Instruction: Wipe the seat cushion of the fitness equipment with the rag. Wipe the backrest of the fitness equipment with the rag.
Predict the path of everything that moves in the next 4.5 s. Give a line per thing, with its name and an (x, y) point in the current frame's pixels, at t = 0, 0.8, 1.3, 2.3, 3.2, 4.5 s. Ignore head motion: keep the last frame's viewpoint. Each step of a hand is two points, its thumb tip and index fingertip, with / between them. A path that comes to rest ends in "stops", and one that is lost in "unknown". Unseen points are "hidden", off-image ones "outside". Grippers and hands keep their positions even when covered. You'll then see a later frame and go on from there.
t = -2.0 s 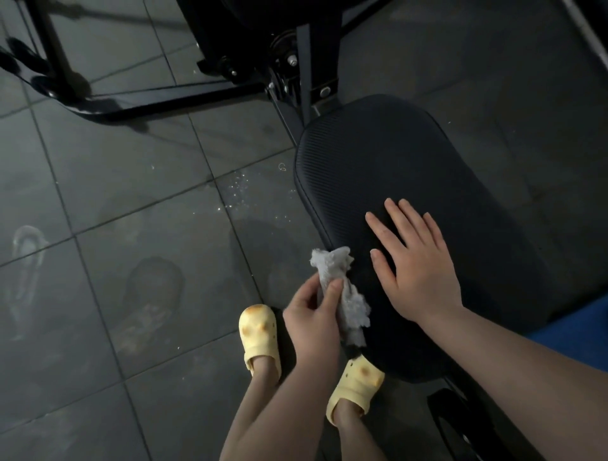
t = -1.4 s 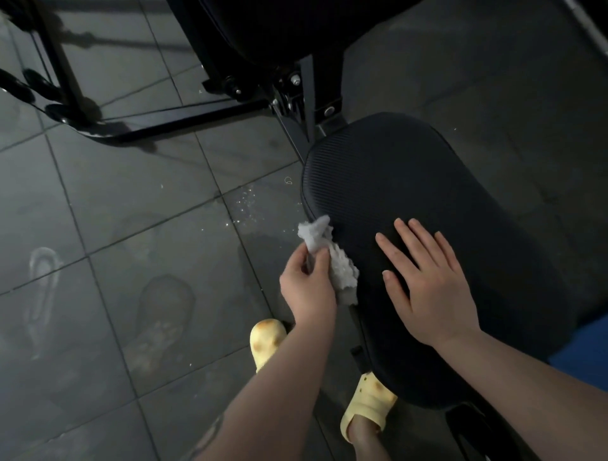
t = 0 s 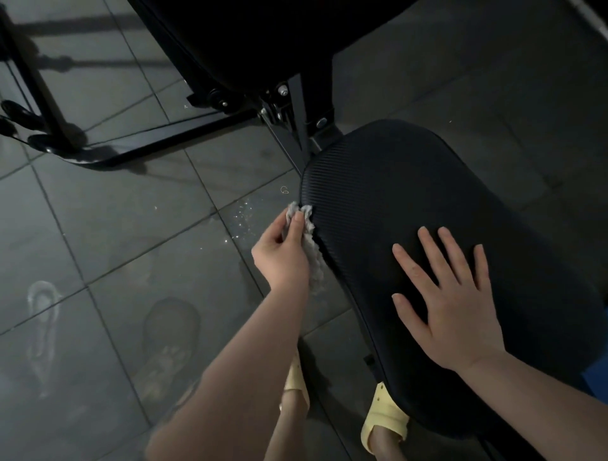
gray rag: (308, 233) (373, 328) outside hidden hidden hidden
left hand: (300, 214)/(293, 208) (374, 323)/(357, 309) (430, 423)/(409, 412) unknown
right hand: (400, 293)/(401, 248) (400, 290)/(402, 247) (487, 333)/(483, 289) unknown

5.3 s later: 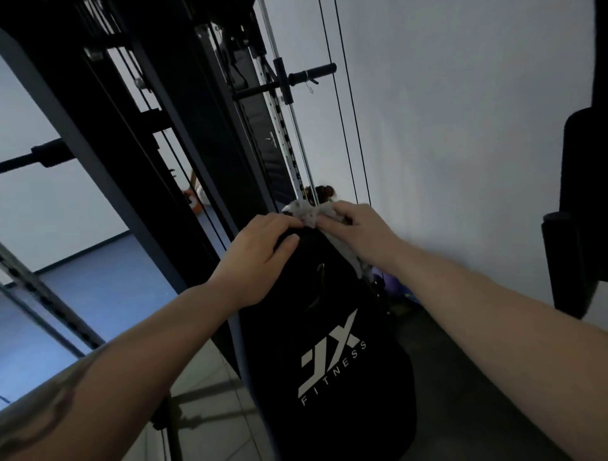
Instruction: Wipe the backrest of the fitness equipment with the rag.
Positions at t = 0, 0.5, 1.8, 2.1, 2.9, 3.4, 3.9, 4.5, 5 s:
gray rag: (318, 219) (357, 262) (384, 313) (345, 251) (325, 263) (305, 280) (299, 306) (310, 289) (313, 295)
left hand: (297, 234)/(308, 224) (329, 248)/(334, 226) (334, 216)/(333, 223) (279, 241)/(295, 223) (267, 240)/(278, 233) (255, 260)/(268, 239) (255, 262)/(270, 237) (252, 269)/(269, 238) (245, 340)/(226, 319)
right hand: (316, 219)/(315, 224) (345, 243)/(347, 261) (378, 295)/(377, 293) (341, 244)/(344, 226) (336, 264)/(328, 251) (316, 287)/(306, 268) (312, 307)/(299, 295) (331, 285)/(306, 277) (325, 297)/(303, 290)

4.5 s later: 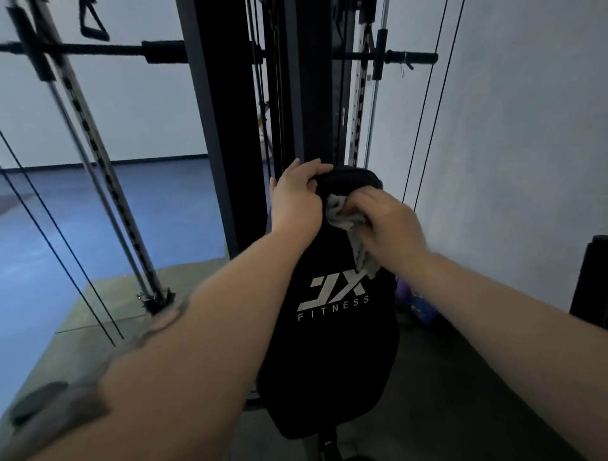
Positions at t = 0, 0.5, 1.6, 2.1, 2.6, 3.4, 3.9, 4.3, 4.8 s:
gray rag: (346, 221) (347, 225) (322, 279) (324, 281) (309, 276) (288, 365) (293, 365) (320, 368) (340, 347)
left hand: (305, 184)/(329, 164) (278, 237)/(272, 210) (272, 268)/(270, 244) (268, 274)/(268, 255) (271, 300)/(274, 280) (244, 331)/(264, 305) (260, 343)/(266, 311) (293, 346)/(298, 323) (305, 355)/(312, 331)
right hand: (365, 225)/(347, 209) (357, 232)/(341, 218) (326, 278)/(315, 269) (325, 275)/(311, 268) (313, 276)/(299, 269) (294, 361)/(280, 354) (302, 361)/(294, 355) (326, 364)/(321, 357) (353, 350)/(342, 340)

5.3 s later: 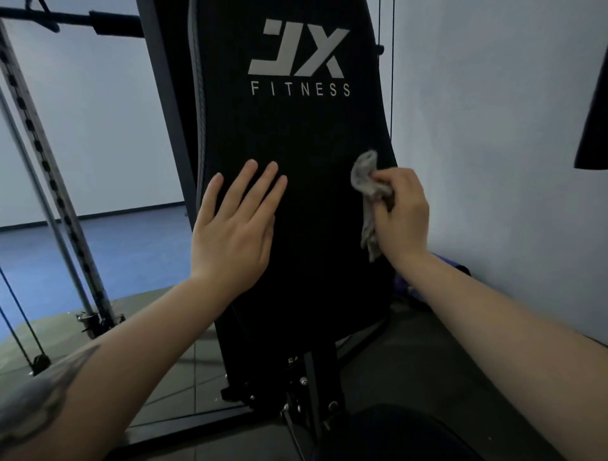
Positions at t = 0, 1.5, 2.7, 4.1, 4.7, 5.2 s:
gray rag: (369, 193) outside (368, 26) (389, 321) (363, 235) (239, 159)
left hand: (268, 214)/(276, 175) (289, 107)/(297, 71) (290, 116)/(299, 83) (327, 260)/(344, 218) (328, 222)/(333, 189) (242, 155)/(223, 138)
right hand: (377, 196)/(371, 182) outside (369, 8)/outside (390, 305)/(395, 291) (368, 217)/(374, 203) (287, 125)/(285, 105)

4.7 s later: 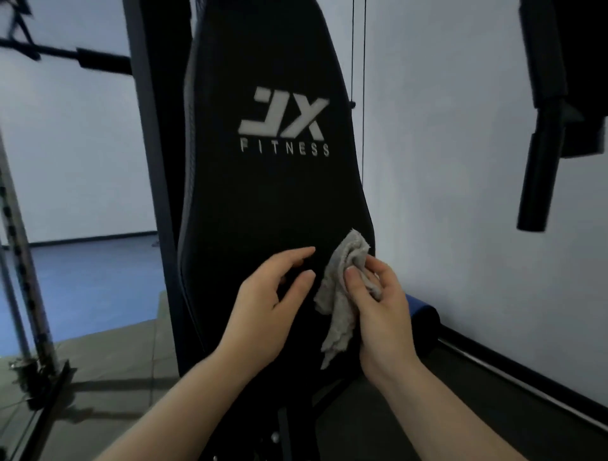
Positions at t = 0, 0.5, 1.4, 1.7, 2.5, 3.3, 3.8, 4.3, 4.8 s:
gray rag: (342, 285) (229, 214) (174, 116) outside (173, 119) (177, 181) (169, 254) (193, 362) (220, 416)
left hand: (309, 272)/(315, 242) (232, 212)/(214, 194) (177, 106)/(171, 88) outside (178, 107)/(178, 99) (180, 162)/(187, 150) (168, 235)/(173, 225) (189, 341)/(185, 338) (214, 400)/(211, 404)
right hand: (347, 269)/(351, 255) (276, 186)/(275, 168) (250, 140)/(248, 96) (249, 138)/(248, 97) (251, 143)/(250, 100) (254, 144)/(252, 103) (255, 145)/(253, 105) (264, 173)/(265, 139) (267, 175)/(265, 163)

